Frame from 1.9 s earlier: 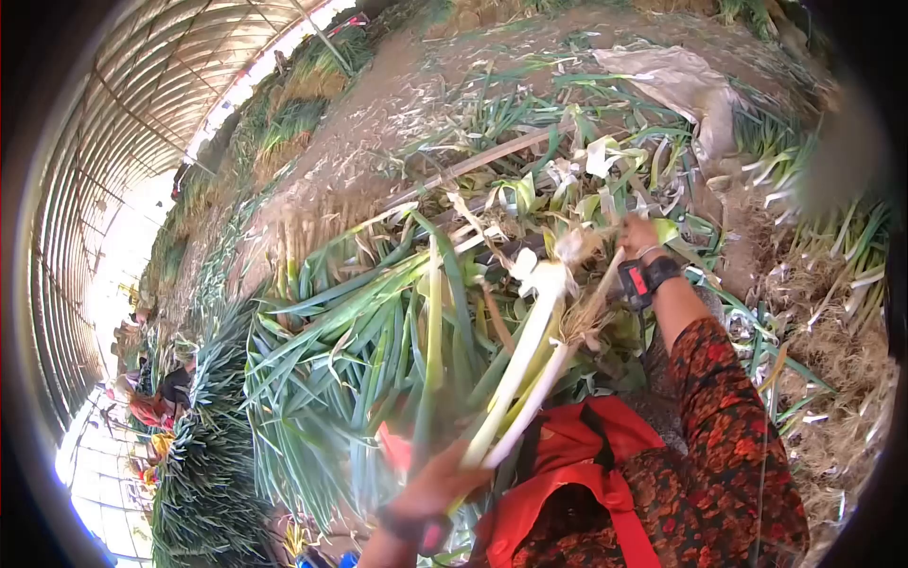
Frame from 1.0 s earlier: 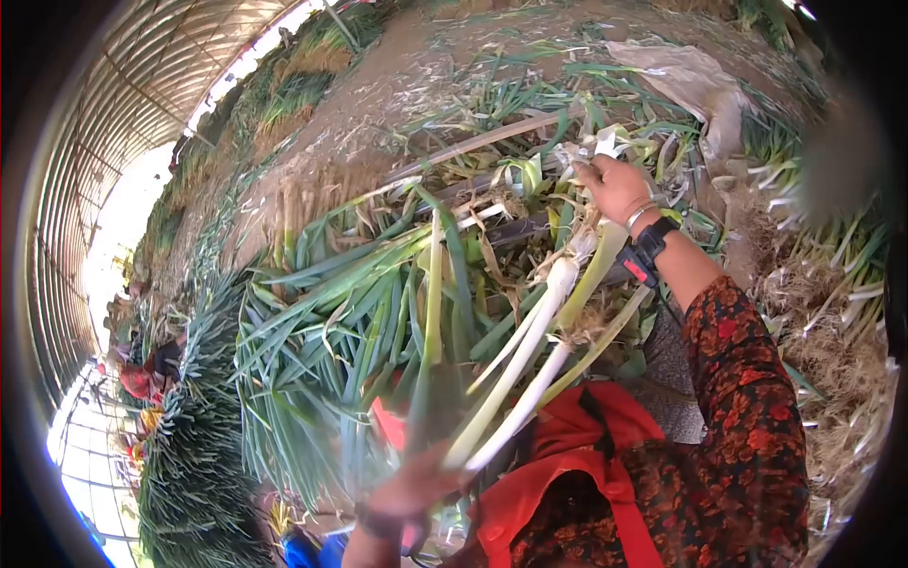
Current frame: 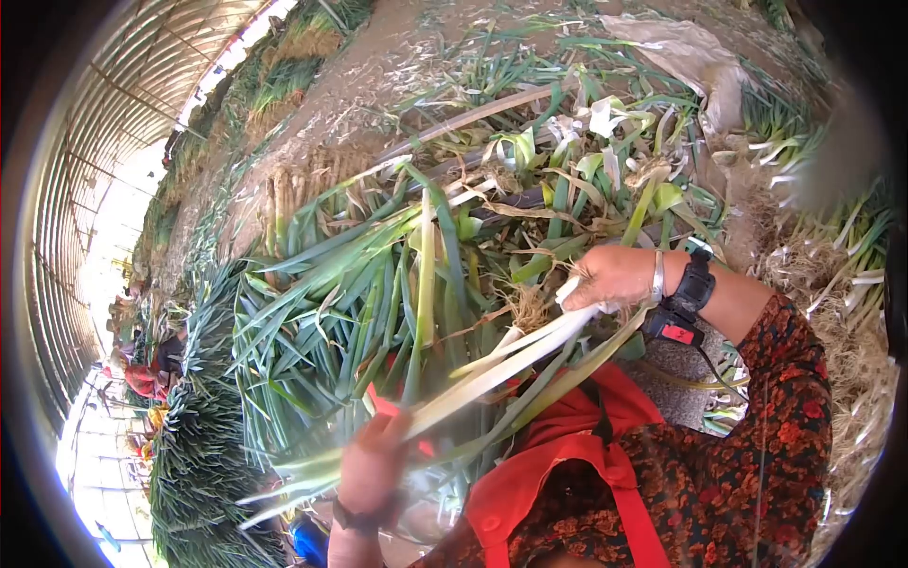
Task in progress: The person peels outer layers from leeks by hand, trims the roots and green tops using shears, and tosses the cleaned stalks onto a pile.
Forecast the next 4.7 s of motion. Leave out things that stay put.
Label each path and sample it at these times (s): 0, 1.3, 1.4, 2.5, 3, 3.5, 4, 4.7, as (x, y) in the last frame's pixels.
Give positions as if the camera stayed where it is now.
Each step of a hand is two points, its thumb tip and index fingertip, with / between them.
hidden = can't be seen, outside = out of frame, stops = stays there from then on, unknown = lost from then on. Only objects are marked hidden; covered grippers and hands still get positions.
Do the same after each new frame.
bunch of leeks: (482, 378) (553, 271) (554, 261) hidden hidden hidden hidden hidden
metal shears: hidden hidden hidden hidden hidden hidden (566, 270) (594, 252)
thick leek with roots: (390, 231) (390, 231) (390, 231) (390, 231) (390, 231) (390, 231) (371, 238) (408, 248)
long peeled leek leaf: (631, 234) (631, 234) (631, 234) (607, 279) (549, 248) (578, 238) stops
left hand: (405, 443)/(407, 420) (505, 240)/(511, 251) (535, 212)/(541, 225) (402, 316)/(398, 310) (430, 300)/(419, 294) (498, 312)/(497, 310) (403, 232)/(387, 220) (443, 282)/(424, 271)
right hand: (567, 308)/(576, 305) (583, 351)/(580, 349) (589, 354)/(581, 350) (604, 346)/(583, 294) (598, 113)/(600, 96) (556, 308)/(559, 277) (562, 333)/(563, 269) (581, 273)/(581, 237)

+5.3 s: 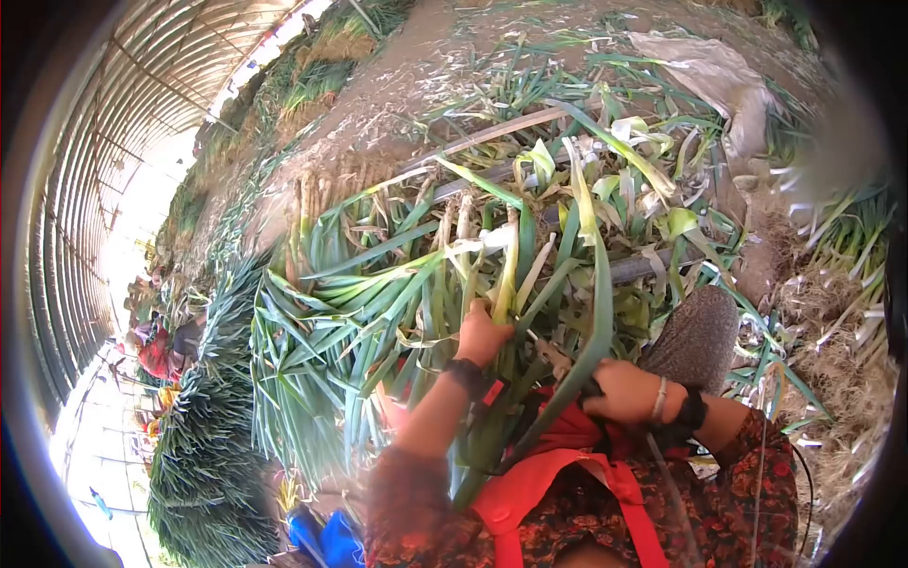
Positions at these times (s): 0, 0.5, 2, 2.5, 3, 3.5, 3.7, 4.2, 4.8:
metal shears: (556, 358) (553, 333) (560, 256) (536, 326) (555, 336) (539, 329) (585, 320) (610, 291) (609, 289)
thick leek with roots: (502, 305) (507, 315) (510, 310) (486, 309) (464, 314) (481, 315) (526, 344) (530, 354) (530, 354)
left hand: (513, 327)/(488, 304) (509, 331)/(489, 313) (515, 334)/(497, 319) (498, 321)/(484, 308) (479, 328)/(467, 315) (485, 336)/(468, 320) (530, 361)/(514, 343) (410, 267)/(410, 265) (400, 277)/(392, 270)
right hand: (590, 406)/(577, 379) (573, 370)/(568, 346) (556, 293)/(559, 275) (569, 366)/(554, 336) (583, 386)/(568, 354) (566, 381)/(556, 348) (577, 341)/(574, 315) (602, 304)/(614, 276) (601, 302)/(612, 279)

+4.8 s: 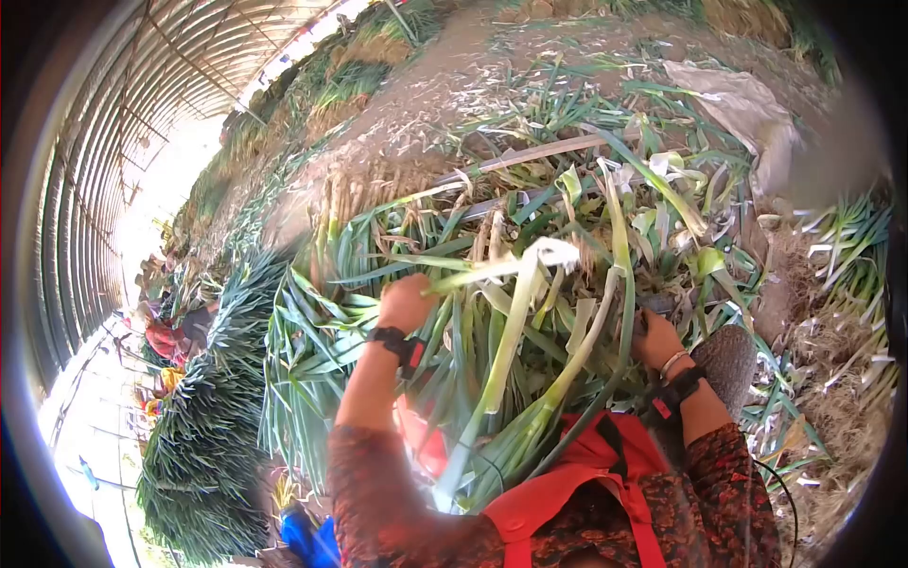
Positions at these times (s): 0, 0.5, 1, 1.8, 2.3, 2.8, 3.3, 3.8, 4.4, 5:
metal shears: (638, 324) (650, 322) (577, 375) (570, 300) (592, 348) (637, 344) (623, 396) (603, 307) (623, 329) (623, 329)
thick leek with roots: (556, 390) (556, 390) (556, 390) (556, 390) (556, 390) (556, 390) (561, 374) (523, 372) (523, 386) (567, 421)
slender leek: (433, 287) (479, 256) (536, 319) (521, 321) (507, 323) (572, 335) (549, 350) (501, 350) (500, 355) (532, 374)
long peeled leek leaf: (627, 312) (627, 312) (627, 312) (627, 312) (627, 312) (627, 312) (610, 326) (594, 308) (592, 318) (592, 318)
left hand: (435, 294)/(427, 286) (488, 261)/(466, 254) (539, 347)/(525, 333) (534, 345)/(527, 337) (523, 340)/(517, 334) (575, 361)/(558, 342) (551, 378)/(542, 357) (508, 378)/(494, 360) (513, 370)/(512, 361) (522, 434)/(517, 405)
right hand: (630, 336)/(642, 314) (636, 333)/(641, 312) (608, 422)/(597, 400) (570, 316)/(572, 311) (592, 368)/(591, 349) (637, 370)/(650, 348) (641, 439)/(646, 405) (594, 304)/(604, 308) (540, 480)/(547, 477) (632, 260)/(629, 254)

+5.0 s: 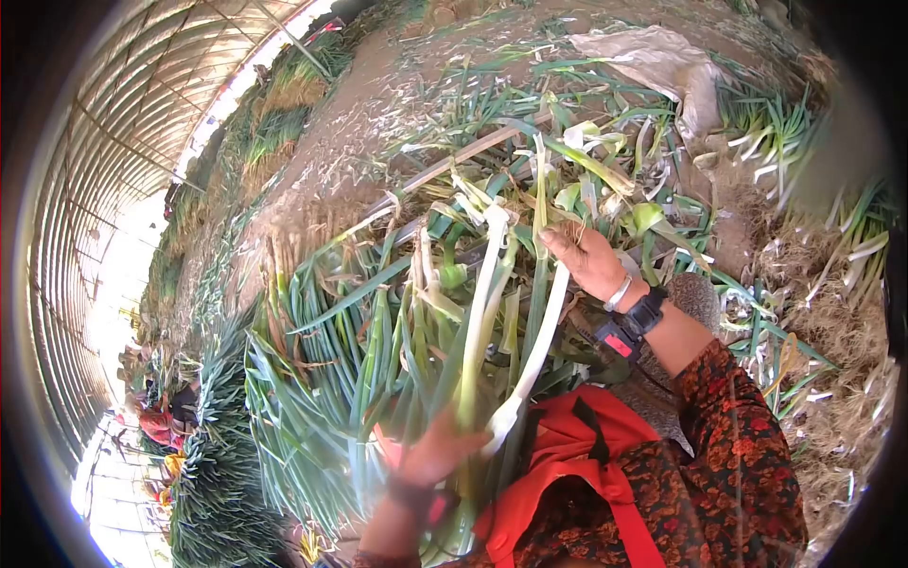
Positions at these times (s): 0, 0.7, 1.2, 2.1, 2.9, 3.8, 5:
thick leek with roots: (506, 415) (519, 467) (449, 417) (473, 360) (477, 205) (503, 306) (808, 109)
slender leek: (470, 376) (490, 409) (417, 390) (466, 346) (419, 242) (493, 303) (797, 103)
left hand: (488, 435)/(478, 408) (483, 488)/(478, 464) (445, 437)/(433, 415) (483, 388)/(473, 375) (499, 305)/(493, 290) (475, 294)/(476, 298) (735, 224)/(732, 165)
right hand: (547, 240)/(547, 234) (537, 251)/(538, 247) (588, 196)/(587, 169) (492, 289)/(489, 287) (573, 241)/(591, 236) (596, 385)/(593, 378) (776, 247)/(767, 243)

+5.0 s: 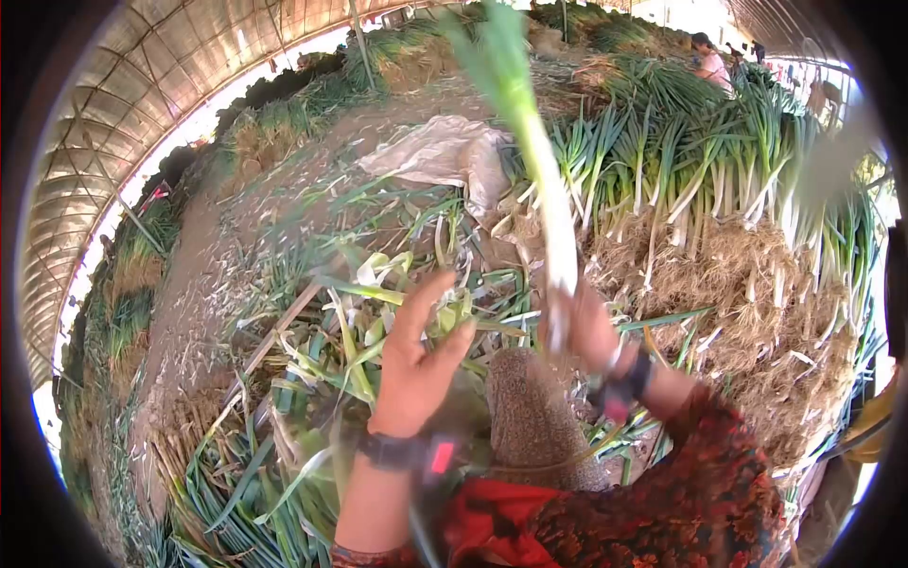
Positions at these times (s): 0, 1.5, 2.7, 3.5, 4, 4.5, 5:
metal shears: hidden (394, 421) (364, 495) (390, 519) (337, 467) (335, 457) (378, 449)
green-topped leek: hidden (352, 467) (373, 501) (377, 509) (365, 499) (362, 498) (374, 496)
left hand: (467, 324)/(447, 274) (367, 483)/(358, 484) (382, 525)/(371, 520) (371, 528)/(358, 520) (371, 530)/(362, 516) (378, 524)/(361, 516) (386, 519)/(365, 509)
right hand: (554, 292)/(546, 292) (416, 442)/(404, 410) (407, 505)/(390, 489) (432, 526)/(410, 508) (364, 475)/(353, 454) (378, 472)/(364, 452) (405, 461)/(389, 435)

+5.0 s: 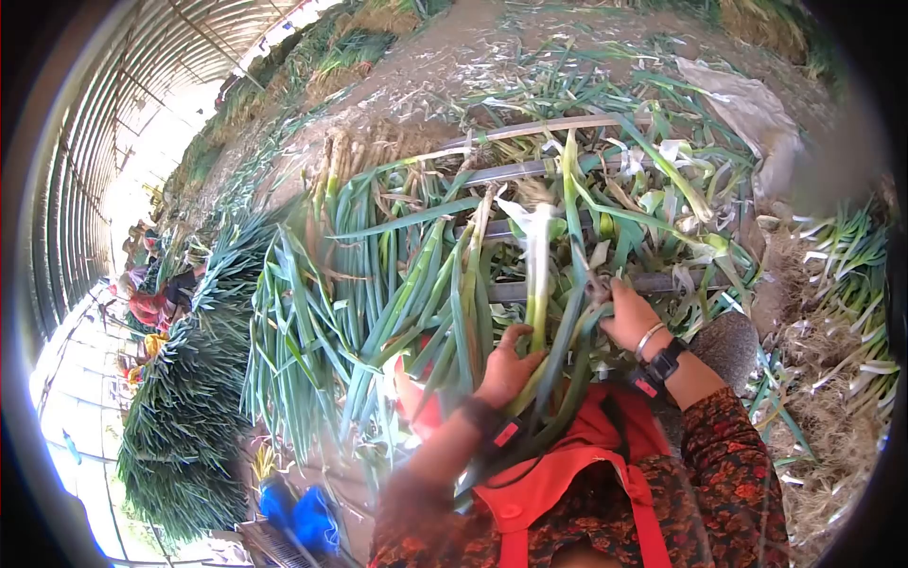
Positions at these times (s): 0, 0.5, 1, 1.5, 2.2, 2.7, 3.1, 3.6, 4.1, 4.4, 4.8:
metal shears: (599, 291) (608, 310) (572, 368) (558, 315) (548, 366) (554, 253) (589, 293) (583, 291) (586, 297) (588, 298) (582, 324)
green-topped leek: (468, 291) (470, 272) (513, 310) (513, 307) (497, 313) (497, 304) (504, 295) stops
thin leek with dry skin: hidden hidden (450, 272) (450, 272) (450, 272) (450, 272) (450, 272) (456, 260) (440, 242) (394, 209) (493, 302)
left hand: (541, 354)/(528, 329) (472, 284)/(468, 278) (517, 330)/(497, 310) (518, 332)/(499, 310) (486, 318)/(485, 305) (506, 322)/(487, 311) (484, 279)/(477, 277) (462, 282)/(454, 270) (443, 255)/(432, 252) (395, 228)/(390, 231) (522, 317)/(519, 319)
right hand: (604, 321)/(611, 289) (609, 341)/(626, 302) (589, 404)/(594, 371) (572, 358)/(581, 325) (575, 409)/(577, 367) (564, 282)/(575, 263) (601, 324)/(609, 281) (604, 318)/(608, 284) (600, 329)/(611, 289) (597, 333)/(610, 291) (596, 364)/(599, 338)

